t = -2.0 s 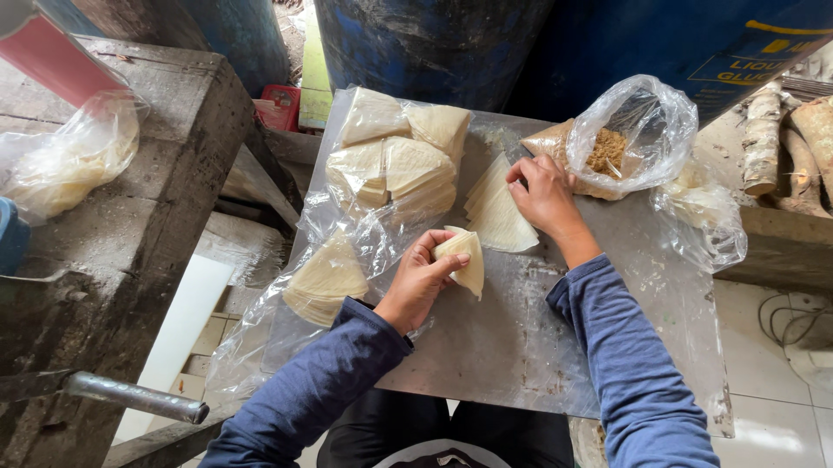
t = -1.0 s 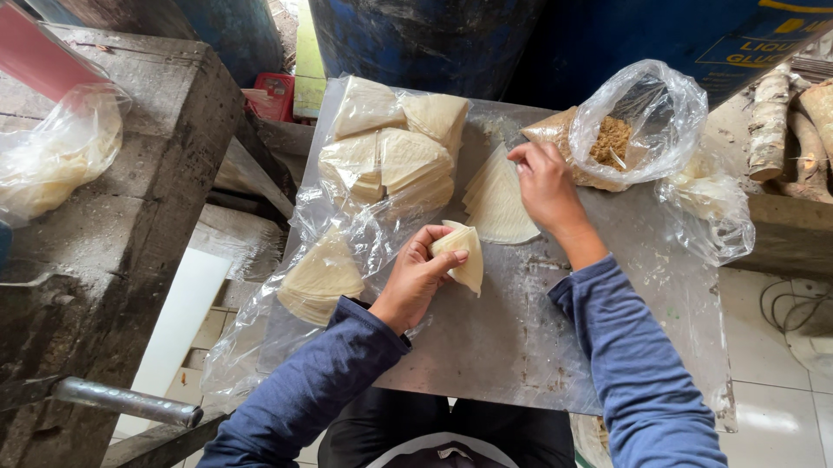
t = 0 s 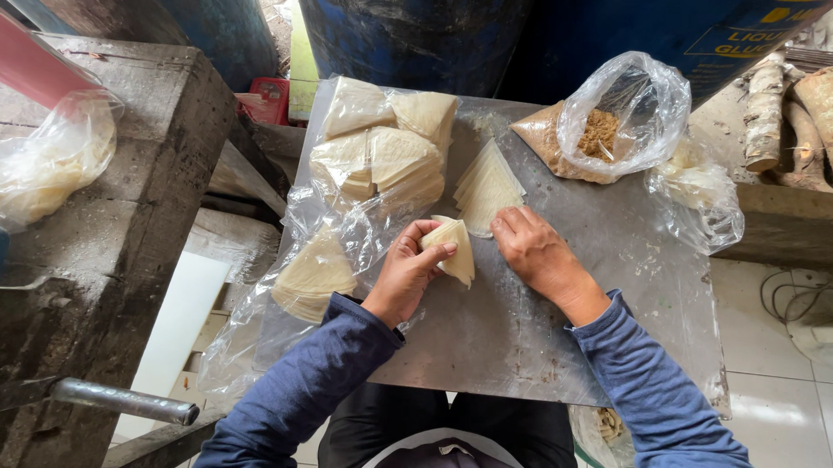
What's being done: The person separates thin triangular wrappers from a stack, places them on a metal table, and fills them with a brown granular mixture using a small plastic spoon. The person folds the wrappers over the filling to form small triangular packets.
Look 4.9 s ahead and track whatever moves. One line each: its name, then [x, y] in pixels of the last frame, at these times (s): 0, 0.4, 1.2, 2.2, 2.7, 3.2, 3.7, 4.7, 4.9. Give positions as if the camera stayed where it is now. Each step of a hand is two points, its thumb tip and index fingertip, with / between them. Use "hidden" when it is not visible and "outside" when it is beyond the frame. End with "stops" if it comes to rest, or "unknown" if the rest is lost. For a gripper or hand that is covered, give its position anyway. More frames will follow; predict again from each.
thin triangular wrapper: hidden hidden hidden hidden [485, 238] [542, 200] [492, 212] stops
right hand: [504, 237]/[497, 226] [504, 236]/[503, 233] [507, 241]/[505, 236] [469, 275]/[477, 236] [490, 247]/[483, 238] [560, 188]/[557, 179] [494, 228]/[487, 212] [482, 258]/[479, 243] [490, 247]/[489, 230]

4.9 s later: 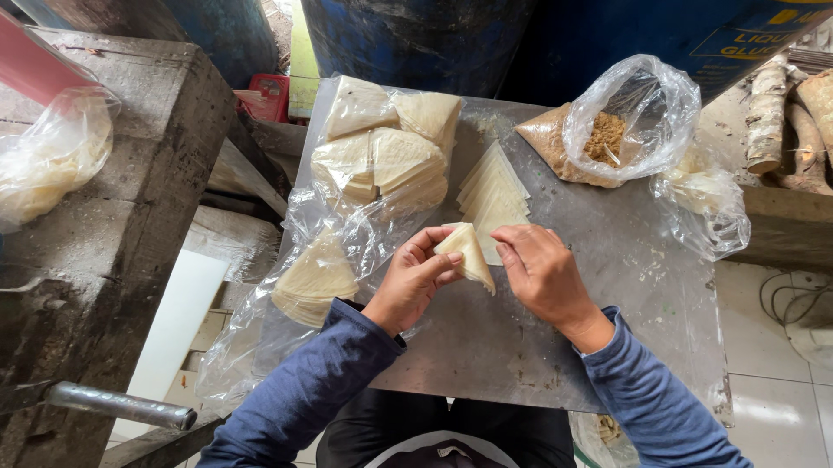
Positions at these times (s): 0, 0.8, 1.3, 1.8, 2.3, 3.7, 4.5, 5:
thin triangular wrapper: hidden [480, 254] [533, 220] [498, 233] [499, 234] [507, 230] [507, 230] hidden
left hand: [455, 254]/[460, 233] [463, 260]/[462, 239] [458, 252]/[455, 237] [454, 251]/[451, 234] [454, 252]/[450, 236] [464, 259]/[466, 238] [472, 265]/[468, 241] [456, 252]/[454, 237]
right hand: [495, 251]/[494, 234] [480, 270]/[482, 251] [564, 201]/[559, 194] [510, 243]/[503, 229] [498, 272]/[491, 261] [477, 284]/[481, 251] [488, 269]/[489, 259] [529, 234]/[523, 228]

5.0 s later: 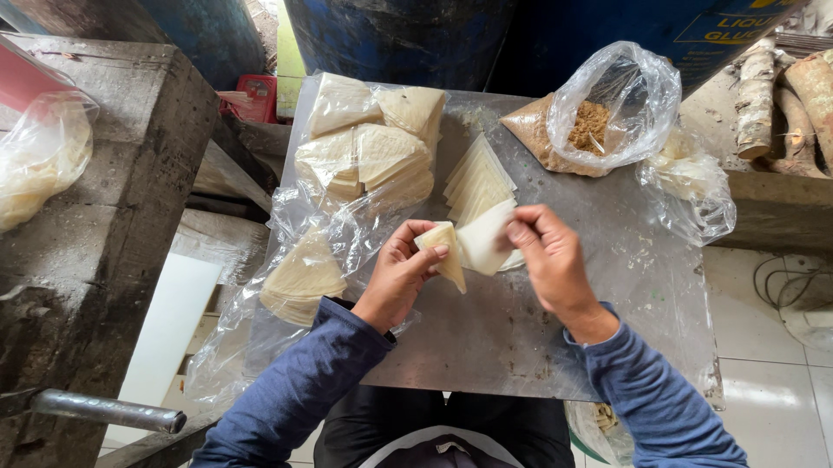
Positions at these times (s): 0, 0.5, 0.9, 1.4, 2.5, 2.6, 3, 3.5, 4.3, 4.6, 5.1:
thin triangular wrapper: hidden hidden hidden hidden hidden hidden hidden [503, 248] [486, 242] stops
left hand: [441, 247]/[439, 232] [433, 244]/[428, 229] [432, 245]/[427, 229] [432, 245]/[428, 230] [457, 266]/[457, 241] [457, 264]/[457, 241] [464, 271]/[459, 246] [452, 258]/[448, 240] [439, 247]/[434, 231] stops
right hand: [513, 226]/[507, 221] [505, 232]/[499, 220] [487, 271]/[477, 258] [485, 283]/[478, 271] [472, 285]/[476, 253] [473, 283]/[476, 255] [475, 281]/[477, 270] [529, 239]/[525, 232] [502, 281]/[488, 267] [500, 288]/[487, 274] [496, 291]/[483, 276]

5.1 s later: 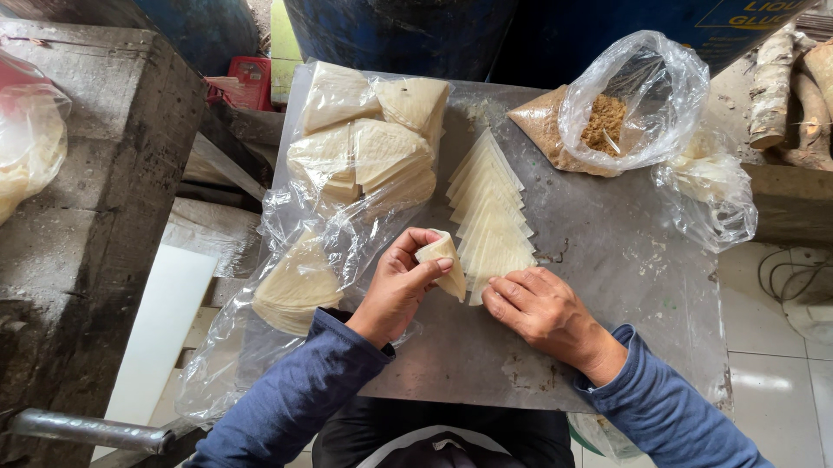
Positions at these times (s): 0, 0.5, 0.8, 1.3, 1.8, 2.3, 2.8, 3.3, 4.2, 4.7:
small stack of triangular wrappers: [444, 263] [444, 263] [445, 263] [458, 268] [469, 287] [447, 263] [439, 265] [440, 264] [485, 282] [484, 286]
thin triangular wrapper: hidden hidden hidden hidden hidden [553, 242] [498, 277] [497, 278] [510, 276] [510, 276]
left hand: [444, 261]/[440, 243] [446, 262]/[441, 244] [446, 262]/[441, 245] [461, 276]/[455, 254] [474, 298]/[467, 271] [444, 255]/[441, 250] [435, 248]/[431, 241] [435, 250]/[431, 242] [476, 301]/[484, 266] [476, 302]/[480, 271]
right hand: [502, 307]/[488, 291] [499, 310]/[486, 294] [498, 299]/[500, 270] [490, 313]/[500, 274] [483, 309]/[487, 286] [571, 239]/[567, 229] [512, 302]/[497, 282] [502, 316]/[491, 299] [489, 320]/[503, 285] [497, 305]/[500, 290]

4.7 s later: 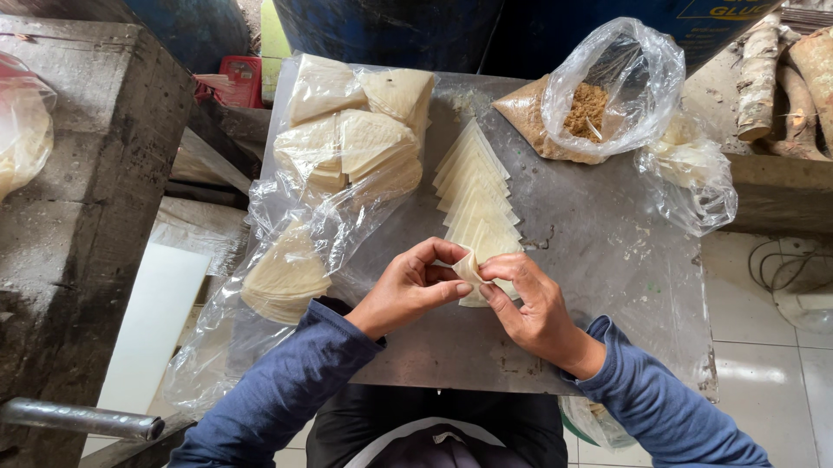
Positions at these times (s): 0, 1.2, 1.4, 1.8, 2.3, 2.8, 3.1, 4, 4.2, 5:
left hand: [462, 287]/[466, 257] [456, 280]/[450, 250] [458, 281]/[451, 252] [463, 281]/[452, 260] [465, 289]/[456, 262] [463, 281]/[455, 254] [465, 284]/[458, 254] [461, 281]/[464, 270] [469, 288]/[466, 279] [462, 284]/[459, 280]
right hand: [482, 288]/[485, 273] [479, 292]/[481, 279] [478, 292]/[480, 278] [486, 287]/[482, 278] [484, 286]/[486, 282] [494, 282]/[494, 280] [482, 286]/[485, 274] [487, 284]/[486, 284] [483, 288]/[483, 285] [495, 272]/[491, 273]

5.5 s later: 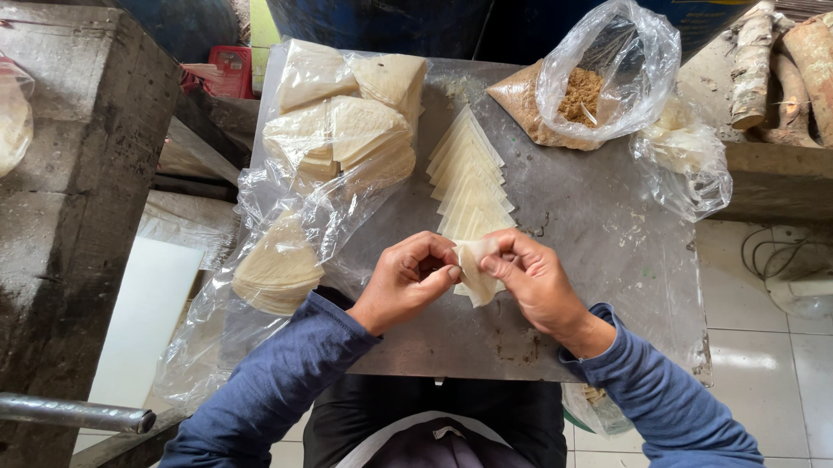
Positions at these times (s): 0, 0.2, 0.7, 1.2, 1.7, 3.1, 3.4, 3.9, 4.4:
small stack of triangular wrappers: [470, 270] [464, 257] [440, 241] [436, 244] [440, 249] [411, 336] [412, 332] [414, 329] [424, 322]
thin triangular wrapper: [483, 265] [508, 238] [527, 202] [484, 267] [484, 272] hidden hidden hidden hidden
left hand: [454, 271]/[453, 265] [440, 258]/[441, 254] [419, 236]/[419, 235] [417, 237]/[418, 236] [423, 242]/[425, 241] [390, 331]/[391, 322] [386, 327]/[387, 316] [388, 326]/[393, 313] [407, 325]/[410, 308]
right hand: [490, 262]/[483, 250] [529, 228]/[525, 224] [529, 226]/[528, 216] [488, 304]/[475, 284] [473, 320]/[470, 292] [493, 301]/[485, 284] [484, 326]/[475, 303] [485, 330]/[474, 308] [474, 344]/[483, 309]

